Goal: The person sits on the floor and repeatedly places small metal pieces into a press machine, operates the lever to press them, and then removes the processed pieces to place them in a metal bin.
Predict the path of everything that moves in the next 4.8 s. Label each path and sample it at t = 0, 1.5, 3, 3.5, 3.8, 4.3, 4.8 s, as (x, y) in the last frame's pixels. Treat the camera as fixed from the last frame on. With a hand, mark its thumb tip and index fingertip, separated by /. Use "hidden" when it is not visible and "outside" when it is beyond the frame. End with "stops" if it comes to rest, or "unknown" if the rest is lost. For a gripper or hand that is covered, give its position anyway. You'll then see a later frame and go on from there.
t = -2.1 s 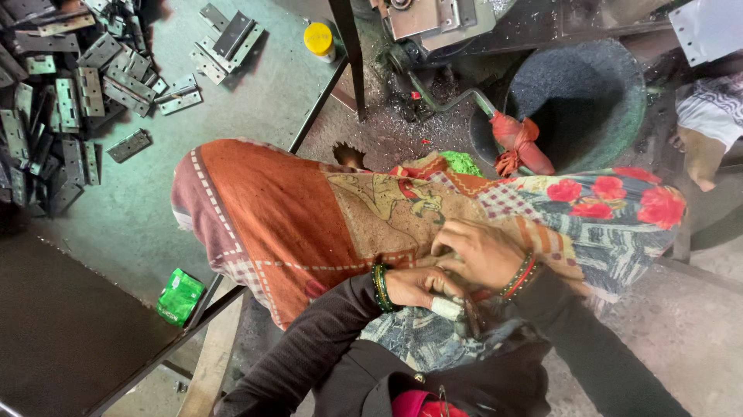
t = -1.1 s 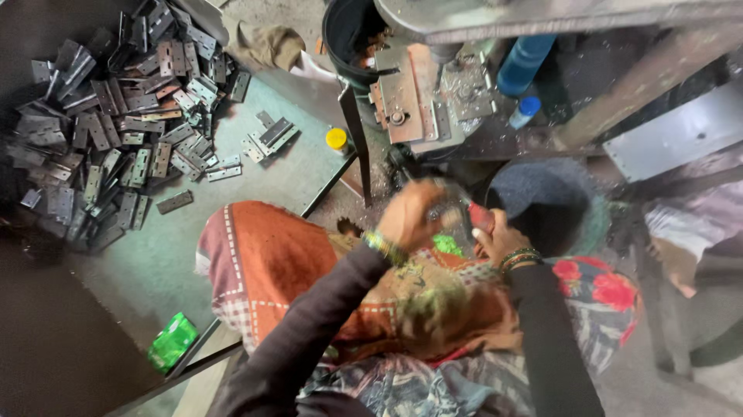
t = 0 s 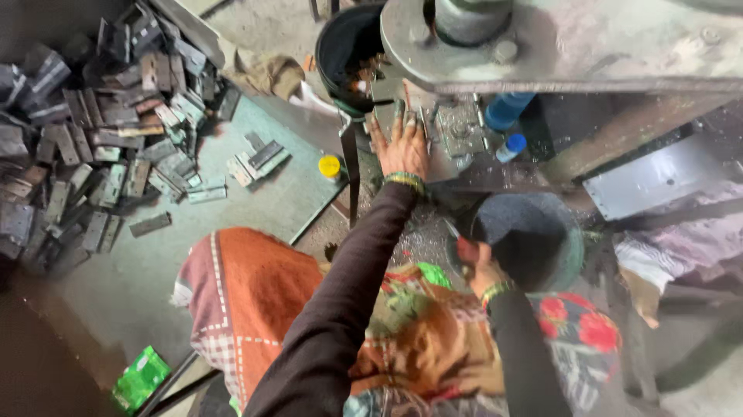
press lever with red handle: (466, 248) (475, 242) (475, 235) (477, 241) (470, 255) (467, 253) (473, 243)
metal hinge: (425, 134) (452, 177) (430, 140) (431, 135) (430, 135) (426, 121) (423, 100)
left hand: (415, 141)/(418, 116) (445, 187)/(458, 154) (421, 160)/(420, 135) (420, 151)/(422, 129) (423, 147)/(422, 123) (417, 141)/(419, 113) (429, 134)/(415, 105)
right hand: (468, 265)/(484, 236) (477, 263)/(490, 237) (482, 258)/(496, 238) (480, 264)/(495, 241) (468, 270)/(482, 240) (469, 270)/(485, 239) (472, 264)/(485, 238)

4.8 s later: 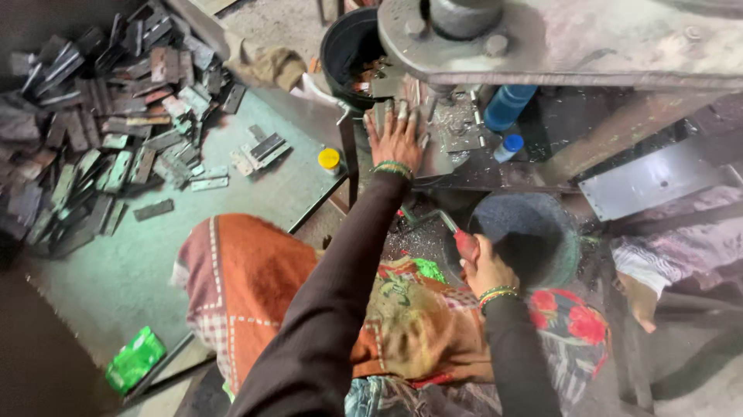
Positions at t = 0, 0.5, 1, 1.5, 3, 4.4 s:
metal hinge: (271, 149) (271, 149) (279, 152) (286, 155) (435, 145) (422, 133)
left hand: (425, 135)/(412, 107) (345, 186)/(343, 171) (272, 142)/(271, 139) (273, 157)/(269, 155) (419, 163)/(420, 144) (419, 156)/(418, 132)

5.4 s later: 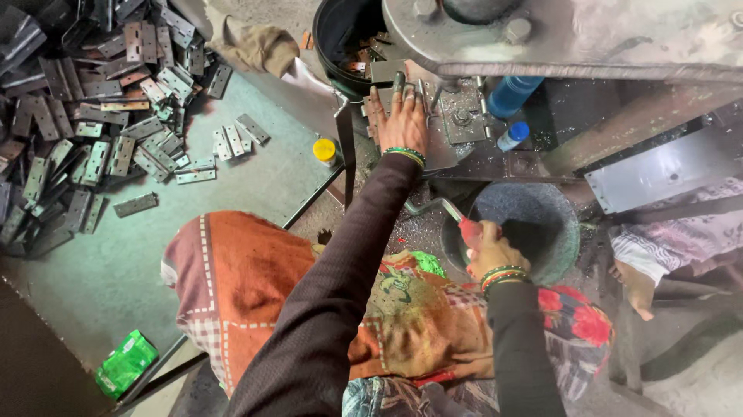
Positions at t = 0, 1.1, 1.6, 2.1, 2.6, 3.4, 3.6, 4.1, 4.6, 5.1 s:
metal hinge: (423, 102) (442, 148) (448, 129) (424, 110) (425, 102) (418, 83) (420, 79) hidden hidden hidden
metal hinge: (253, 129) (253, 129) (253, 129) (253, 129) (253, 129) (253, 129) (253, 129) (253, 129) (253, 129) (275, 117)
left hand: (408, 118)/(413, 90) (437, 146)/(435, 136) (442, 148)/(438, 126) (423, 126)/(416, 102) (417, 114)/(416, 94) (412, 119)/(414, 93) (419, 127)/(419, 113) (392, 174)/(400, 146) (266, 121)/(235, 119) (265, 119)/(262, 114)
right hand: (474, 256)/(488, 231) (466, 248)/(480, 221) (465, 247)/(478, 222) (463, 244)/(470, 213) (472, 245)/(487, 213) (463, 246)/(478, 214) (467, 244)/(482, 218) (461, 246)/(478, 221) (460, 243)/(478, 219) (454, 238)/(472, 215)

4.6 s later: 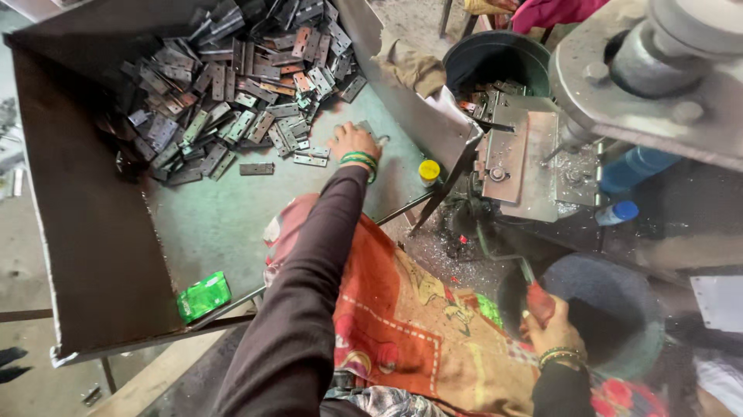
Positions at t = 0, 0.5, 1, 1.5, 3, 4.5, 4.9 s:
metal hinge: (367, 130) (390, 142) (390, 141) (476, 213) (536, 184) (544, 159) (538, 154)
left hand: (383, 143)/(358, 133) (381, 141)/(380, 136) (382, 139)/(376, 135) (488, 218)/(468, 191) (532, 199)/(534, 174) (530, 163)/(540, 142) (523, 172)/(534, 146)

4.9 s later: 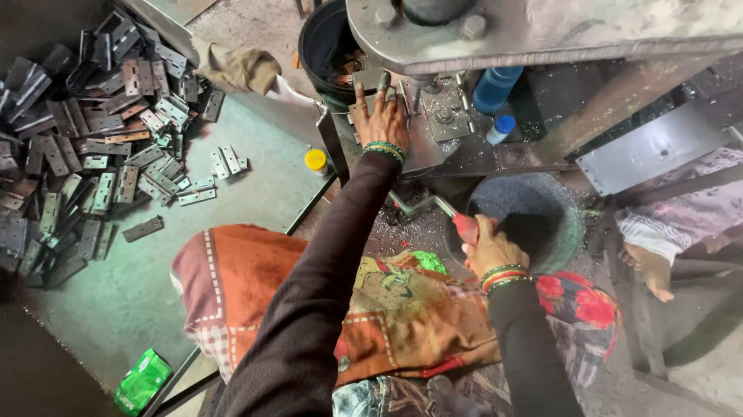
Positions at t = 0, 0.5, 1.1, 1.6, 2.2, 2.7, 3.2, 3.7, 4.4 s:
metal hinge: (404, 100) (411, 104) (436, 159) (435, 159) (434, 142) (415, 119) (417, 122) (413, 129) (413, 115)
left hand: (397, 121)/(398, 93) (417, 127)/(403, 99) (440, 173)/(433, 157) (423, 161)/(433, 149) (411, 168)/(418, 129) (416, 142)/(404, 116) (414, 141)/(405, 122) (409, 148)/(408, 130) (406, 134)/(404, 112)

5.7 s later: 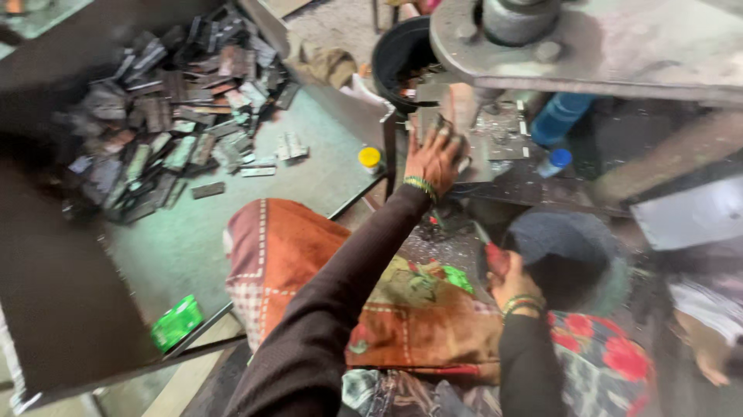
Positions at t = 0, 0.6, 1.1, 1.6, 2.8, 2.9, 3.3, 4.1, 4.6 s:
metal hinge: (296, 146) (281, 138) (298, 148) (450, 149) (461, 141) (458, 135) (461, 132) (465, 118) (468, 127)
metal hinge: (283, 148) (270, 142) (305, 155) (303, 162) stops
left hand: (462, 163)/(457, 138) (295, 152)/(291, 141) (296, 151)/(292, 148) (439, 170)/(450, 150) (451, 160)/(455, 133) (446, 156)/(452, 129) (451, 145)/(456, 124) (451, 133)/(458, 106) (469, 153)/(459, 123)

